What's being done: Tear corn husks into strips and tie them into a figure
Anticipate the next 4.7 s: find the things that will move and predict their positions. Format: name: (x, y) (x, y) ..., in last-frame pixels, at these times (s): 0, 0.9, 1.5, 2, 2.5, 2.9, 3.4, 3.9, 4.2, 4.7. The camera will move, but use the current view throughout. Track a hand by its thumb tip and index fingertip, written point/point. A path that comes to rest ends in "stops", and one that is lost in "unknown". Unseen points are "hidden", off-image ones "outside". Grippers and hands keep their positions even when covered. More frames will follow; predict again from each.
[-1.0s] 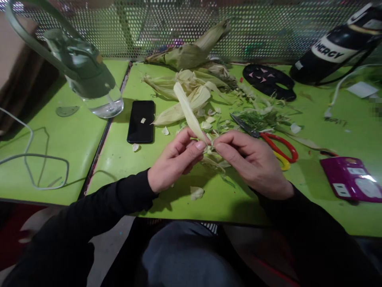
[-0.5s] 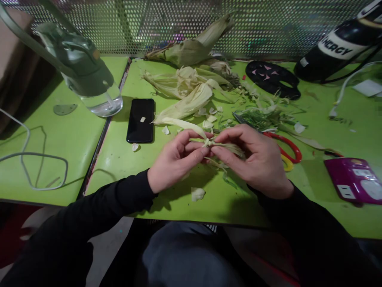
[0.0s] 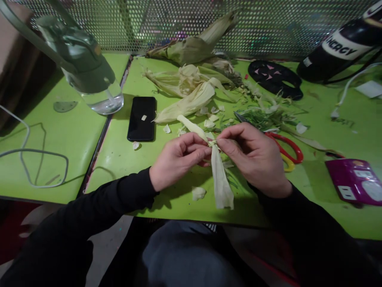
knotted corn husk strip figure: (213, 145) (214, 145) (209, 143) (213, 145) (208, 144) (210, 145) (210, 145) (206, 138) (208, 138) (210, 140)
left hand: (221, 149)/(208, 149) (217, 149)/(208, 152) (222, 148)/(208, 150) (220, 151)/(211, 153) (220, 149)/(213, 147) (221, 150)/(221, 144) (211, 146)/(203, 152) (208, 133)/(199, 145) (214, 135)/(202, 146) (211, 143)/(209, 146)
right hand: (216, 139)/(218, 139) (222, 140)/(225, 149) (218, 144)/(213, 140) (224, 143)/(223, 148) (219, 143)/(215, 142) (211, 150)/(203, 151) (212, 146)/(210, 148) (217, 145)/(220, 144) (205, 157)/(203, 159) (212, 144)/(207, 137)

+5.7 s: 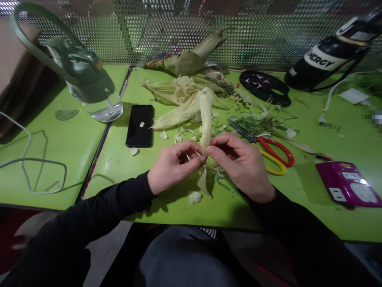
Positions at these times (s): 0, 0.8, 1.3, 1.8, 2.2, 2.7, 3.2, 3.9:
knotted corn husk strip figure: (205, 151) (201, 150) (201, 152) (196, 152) (206, 157) (200, 152) (205, 158) (213, 166)
left hand: (215, 160)/(202, 157) (205, 145)/(201, 142) (206, 152)/(196, 152) (194, 139)/(189, 142) (217, 155)/(203, 161) (207, 145)/(200, 152) (222, 152)/(203, 156) (220, 172)/(208, 178)
right hand: (202, 147)/(206, 149) (203, 148)/(204, 150) (203, 146)/(205, 148) (207, 140)/(210, 149) (231, 129)/(227, 139) (210, 157)/(205, 156) (217, 154)/(211, 159) (205, 151)/(212, 157)

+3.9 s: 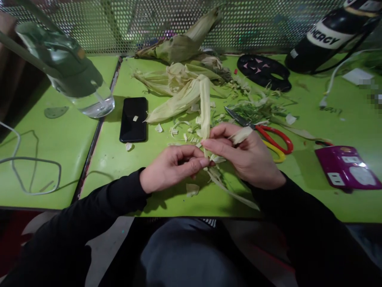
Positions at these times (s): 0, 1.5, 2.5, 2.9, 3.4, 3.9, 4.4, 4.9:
knotted corn husk strip figure: (208, 157) (195, 146) (196, 145) (197, 141) (200, 147) stops
left hand: (216, 162)/(204, 169) (195, 151)/(192, 148) (201, 152)/(198, 142) (201, 142)/(201, 136) (202, 150)/(198, 131) (205, 150)/(195, 138) (206, 152)/(199, 146) (201, 151)/(195, 148)
right hand: (199, 142)/(208, 147) (207, 148)/(206, 154) (209, 141)/(204, 139) (208, 137)/(205, 139) (206, 146)/(209, 145) (202, 138)/(201, 139) (203, 136)/(204, 135) (202, 134)/(202, 134)

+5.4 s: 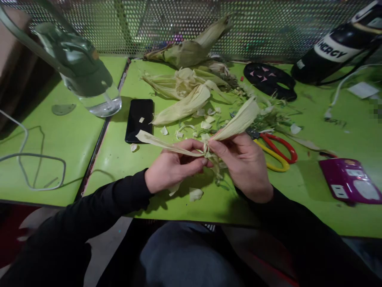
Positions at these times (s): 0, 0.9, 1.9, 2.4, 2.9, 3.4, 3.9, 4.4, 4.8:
knotted corn husk strip figure: (206, 151) (208, 150) (205, 150) (206, 150) (206, 150) (199, 142) (200, 147) (197, 141) (199, 143)
left hand: (211, 162)/(207, 153) (213, 152)/(209, 153) (210, 145)/(199, 157) (208, 143)/(200, 153) (217, 155)/(203, 151) (202, 144)/(200, 146) (204, 145)/(197, 151) (196, 134)/(200, 144) (201, 139)/(203, 147)
right hand: (209, 141)/(210, 144) (209, 147)/(211, 143) (210, 149)/(207, 144) (213, 148)/(208, 139) (210, 141)/(207, 141) (199, 142)/(201, 140) (202, 146)/(205, 155) (203, 146)/(204, 149) (215, 137)/(215, 133)

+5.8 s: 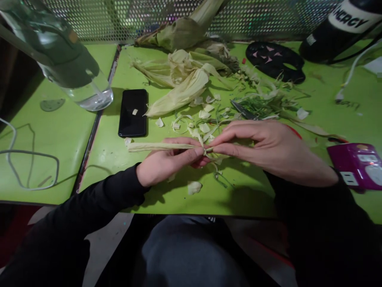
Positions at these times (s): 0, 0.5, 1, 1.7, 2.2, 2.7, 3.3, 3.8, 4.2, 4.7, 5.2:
knotted corn husk strip figure: (204, 151) (207, 156) (208, 159) (198, 143) (195, 133) (188, 134) (198, 132) (194, 136) (197, 141) (198, 145) (193, 133)
left hand: (211, 149)/(207, 157) (209, 155)/(213, 162) (210, 159)/(212, 166) (207, 144)/(198, 151) (195, 129)/(202, 140) (192, 126)/(197, 131) (203, 138)/(198, 136) (197, 137)/(192, 138) (205, 147)/(197, 147) (207, 155)/(202, 155) (202, 137)/(195, 140)
right hand: (209, 149)/(209, 149) (208, 147)/(212, 152) (208, 145)/(213, 152) (204, 138)/(206, 142) (208, 131)/(210, 129) (189, 156)/(178, 157) (203, 132)/(203, 136) (199, 145)/(196, 146) (203, 141)/(202, 141) (200, 142)/(208, 132) (196, 142)/(200, 129)

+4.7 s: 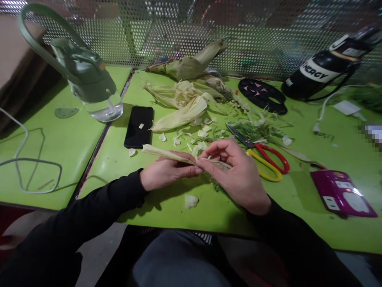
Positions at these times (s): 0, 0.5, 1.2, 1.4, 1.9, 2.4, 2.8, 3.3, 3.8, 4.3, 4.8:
knotted corn husk strip figure: (196, 162) (192, 151) (194, 152) (193, 156) (192, 155) (194, 155) (195, 158) (196, 159) (198, 159) (196, 156) (190, 154)
left hand: (203, 171)/(199, 171) (200, 155)/(194, 157) (197, 151)/(192, 156) (198, 152)/(193, 157) (195, 157)/(193, 162) (197, 158)/(192, 167) (200, 168)/(200, 169) (202, 165)/(200, 169) (199, 163)/(202, 165) (200, 156)/(197, 162) (197, 150)/(195, 158)
right hand: (198, 159)/(205, 151) (195, 159)/(199, 148) (198, 153)/(196, 151) (195, 157)/(195, 158) (196, 161)/(191, 160) (196, 156)/(197, 155) (194, 159)/(197, 155) (195, 156)/(200, 153) (199, 149)/(199, 160) (201, 153)/(201, 155) (199, 160)/(193, 149)

